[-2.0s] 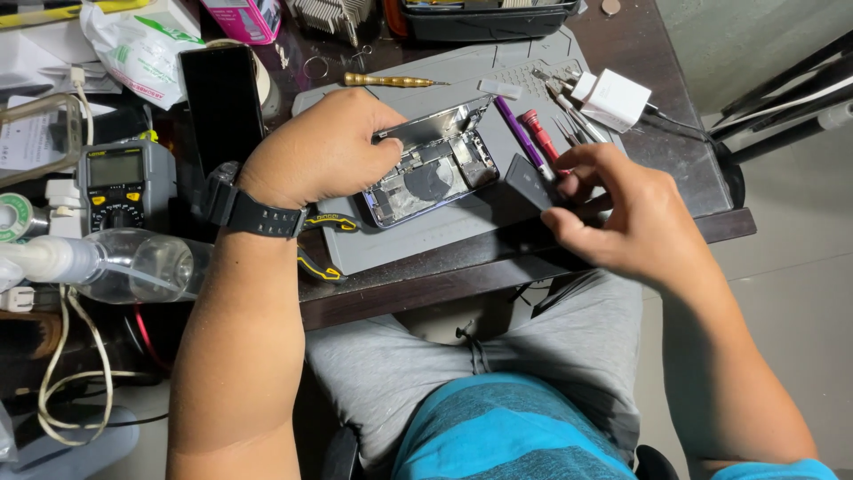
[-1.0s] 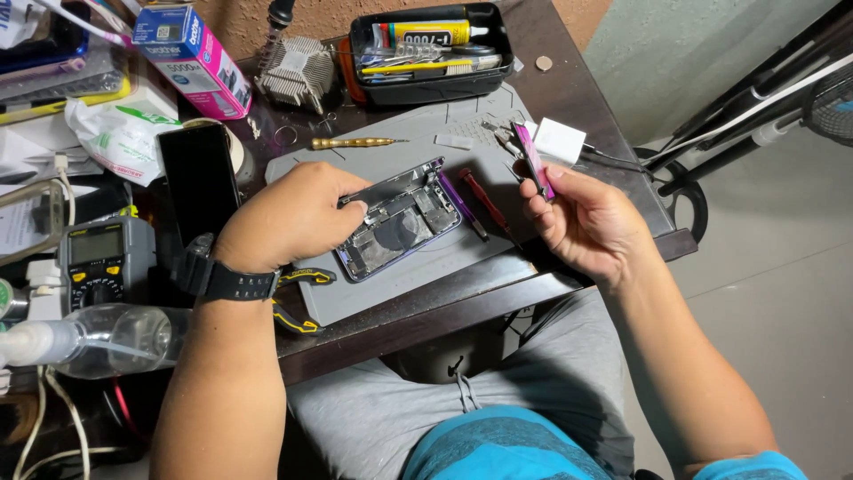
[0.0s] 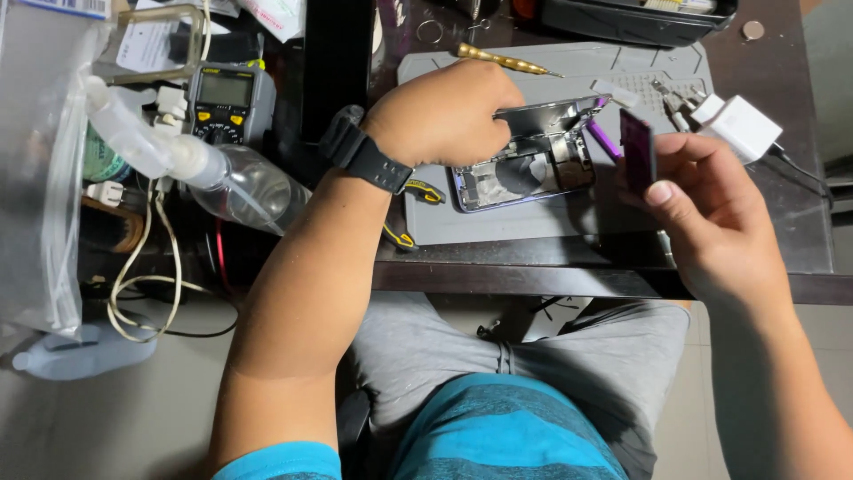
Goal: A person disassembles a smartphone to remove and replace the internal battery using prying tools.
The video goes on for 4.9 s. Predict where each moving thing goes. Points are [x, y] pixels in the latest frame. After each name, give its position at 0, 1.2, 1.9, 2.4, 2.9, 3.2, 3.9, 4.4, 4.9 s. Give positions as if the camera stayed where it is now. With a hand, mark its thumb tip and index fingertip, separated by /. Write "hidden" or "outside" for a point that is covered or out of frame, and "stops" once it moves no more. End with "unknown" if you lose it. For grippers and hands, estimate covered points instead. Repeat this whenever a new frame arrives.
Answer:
black phone battery with purple backing: [638, 155] [510, 179] [508, 178] stops
right hand: [656, 187]/[656, 150] [540, 199]/[534, 177] [539, 196]/[527, 175] [541, 199]/[526, 176] [544, 195]/[526, 166] [539, 200]/[521, 168] [545, 173]/[500, 146] [534, 178]/[505, 158] [547, 172]/[500, 150]

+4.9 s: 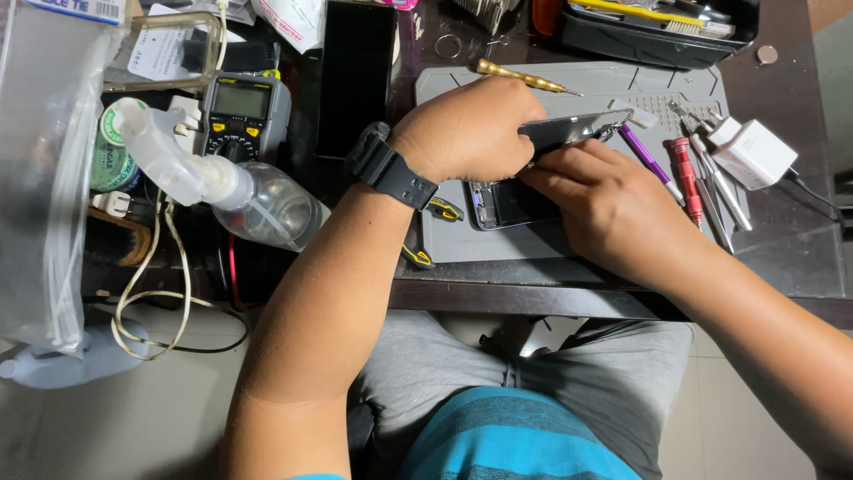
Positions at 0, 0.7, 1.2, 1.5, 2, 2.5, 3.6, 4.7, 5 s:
right hand: [568, 193]/[521, 170] [553, 196]/[528, 179] [545, 186]/[520, 179] [542, 183]/[519, 178] [558, 174]/[544, 168] [537, 183]/[528, 172] [537, 182]/[533, 173] [530, 180]/[532, 172] [531, 179]/[546, 175]

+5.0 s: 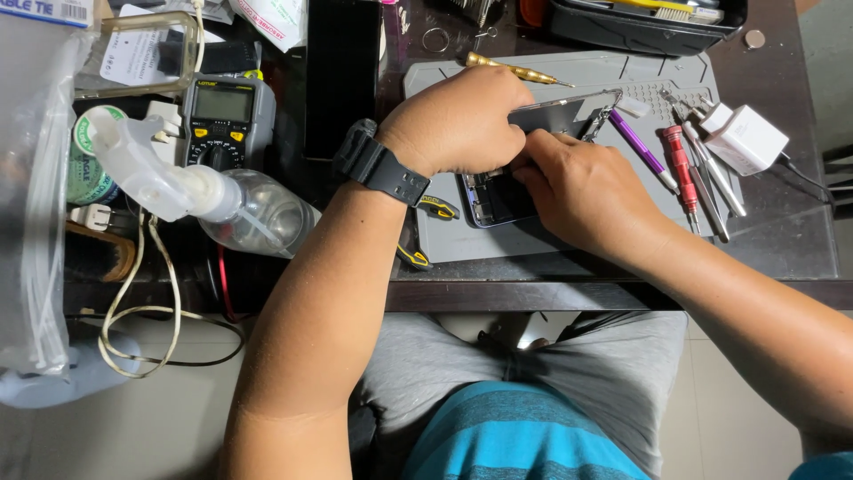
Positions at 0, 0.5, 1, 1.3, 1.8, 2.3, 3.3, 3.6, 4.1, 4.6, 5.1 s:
black phone battery with purple backing: [512, 197] [514, 197] [520, 197] [519, 197] [520, 197] [519, 196] [518, 194] [524, 184] [512, 185] stops
left hand: [495, 136]/[495, 141] [497, 135]/[495, 138] [494, 138]/[490, 137] [495, 137]/[495, 141] [493, 135]/[491, 137] [495, 136]/[491, 137] [502, 134]/[506, 140] [531, 138]/[524, 140] [528, 141]/[511, 147] stops
right hand: [525, 173]/[540, 168] [538, 188]/[525, 175] [546, 182]/[521, 173] [542, 178]/[520, 171] [539, 177]/[518, 170] [541, 172]/[518, 168] [525, 173]/[545, 179] [524, 161]/[551, 169] [522, 161]/[545, 170] stops

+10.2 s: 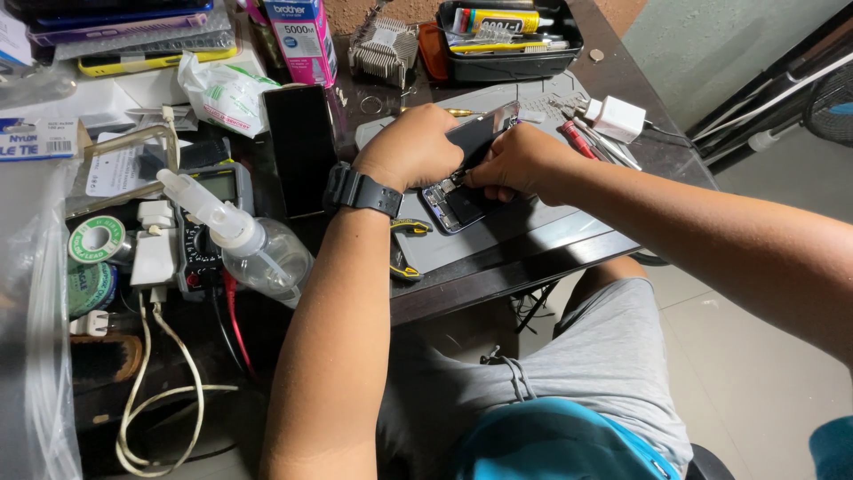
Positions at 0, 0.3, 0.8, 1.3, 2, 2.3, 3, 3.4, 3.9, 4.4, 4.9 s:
left hand: [461, 154]/[449, 167] [460, 154]/[450, 166] [451, 156]/[451, 168] [438, 157]/[438, 161] stops
right hand: [467, 182]/[488, 183] [468, 181]/[489, 183] [501, 166]/[507, 170] [505, 197]/[502, 185] [524, 200]/[502, 185] [522, 204]/[499, 195] [503, 221]/[476, 201] [501, 212]/[475, 202] [491, 184]/[467, 183] stops

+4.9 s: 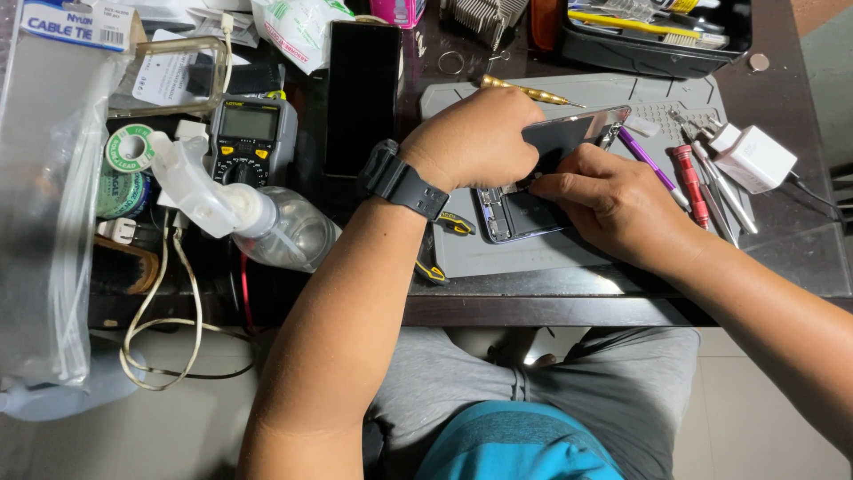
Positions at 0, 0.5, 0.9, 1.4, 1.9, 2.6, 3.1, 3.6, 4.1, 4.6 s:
black phone battery with purple backing: [532, 212] [533, 213] [535, 212] [534, 212] [535, 211] [555, 212] hidden hidden hidden hidden
smartphone with detached hinged screen: [540, 179] [542, 179] [544, 178] [543, 178] [544, 176] [564, 200] [572, 197] stops
left hand: [510, 152]/[508, 157] [510, 152]/[509, 156] [520, 150]/[521, 159] [520, 149]/[518, 159] [523, 150]/[522, 160] [551, 177]/[547, 172] [540, 232]/[547, 175] [544, 247]/[552, 172] [562, 240]/[566, 170] [555, 232]/[576, 164]
right hand: [561, 192]/[533, 190] [560, 188]/[533, 188] [560, 186]/[539, 191] [561, 185]/[537, 194] [552, 185]/[532, 189] [642, 252]/[640, 243] [650, 257]/[649, 246] [650, 256]/[649, 244] [655, 255]/[655, 243] [773, 206]/[788, 187]

